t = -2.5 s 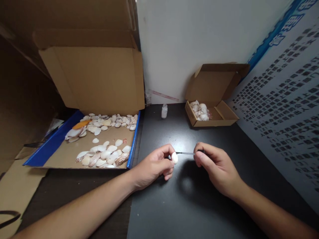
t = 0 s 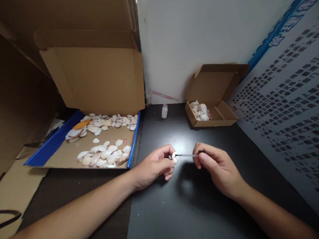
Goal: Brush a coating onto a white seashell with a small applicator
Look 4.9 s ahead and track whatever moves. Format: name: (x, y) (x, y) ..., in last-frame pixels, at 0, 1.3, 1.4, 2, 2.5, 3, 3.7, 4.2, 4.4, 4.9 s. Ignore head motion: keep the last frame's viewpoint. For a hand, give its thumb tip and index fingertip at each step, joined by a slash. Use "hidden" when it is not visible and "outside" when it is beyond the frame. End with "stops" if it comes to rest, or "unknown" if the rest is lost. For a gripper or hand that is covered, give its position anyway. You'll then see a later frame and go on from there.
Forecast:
small applicator brush with black cap: (190, 155) (191, 155) (190, 157) (191, 156) (189, 158) (192, 155) (192, 159) (192, 161) (192, 159) (191, 164)
right hand: (194, 153)/(199, 167) (195, 153)/(201, 167) (194, 153)/(200, 168) (196, 151)/(201, 167) (194, 153)/(200, 168) (195, 151)/(202, 166) (193, 156)/(202, 168) (196, 155)/(201, 169) (193, 156)/(202, 168) (193, 163)/(201, 173)

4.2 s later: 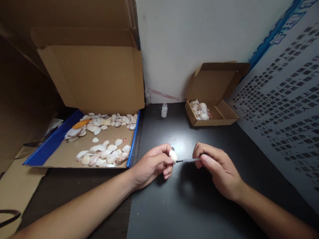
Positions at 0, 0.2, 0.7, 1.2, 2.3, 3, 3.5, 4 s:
right hand: (196, 154)/(201, 168) (192, 156)/(201, 168) (193, 162)/(201, 172) (194, 156)/(202, 167) (193, 154)/(202, 166) (194, 155)/(202, 167) (196, 154)/(201, 167) (192, 156)/(199, 168)

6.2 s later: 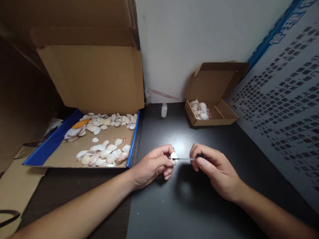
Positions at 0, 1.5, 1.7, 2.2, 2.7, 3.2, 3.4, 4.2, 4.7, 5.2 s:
small applicator brush with black cap: (188, 159) (188, 155) (188, 160) (191, 151) (189, 160) (190, 153) (188, 161) (188, 158) (189, 157) (191, 158)

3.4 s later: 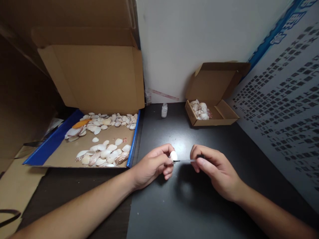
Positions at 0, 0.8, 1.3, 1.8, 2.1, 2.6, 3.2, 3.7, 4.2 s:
right hand: (193, 155)/(200, 169) (192, 156)/(200, 167) (192, 156)/(200, 168) (193, 156)/(201, 167) (193, 159)/(202, 169) (192, 157)/(203, 168) (192, 160)/(199, 169) (191, 159)/(200, 169) (191, 163)/(200, 172)

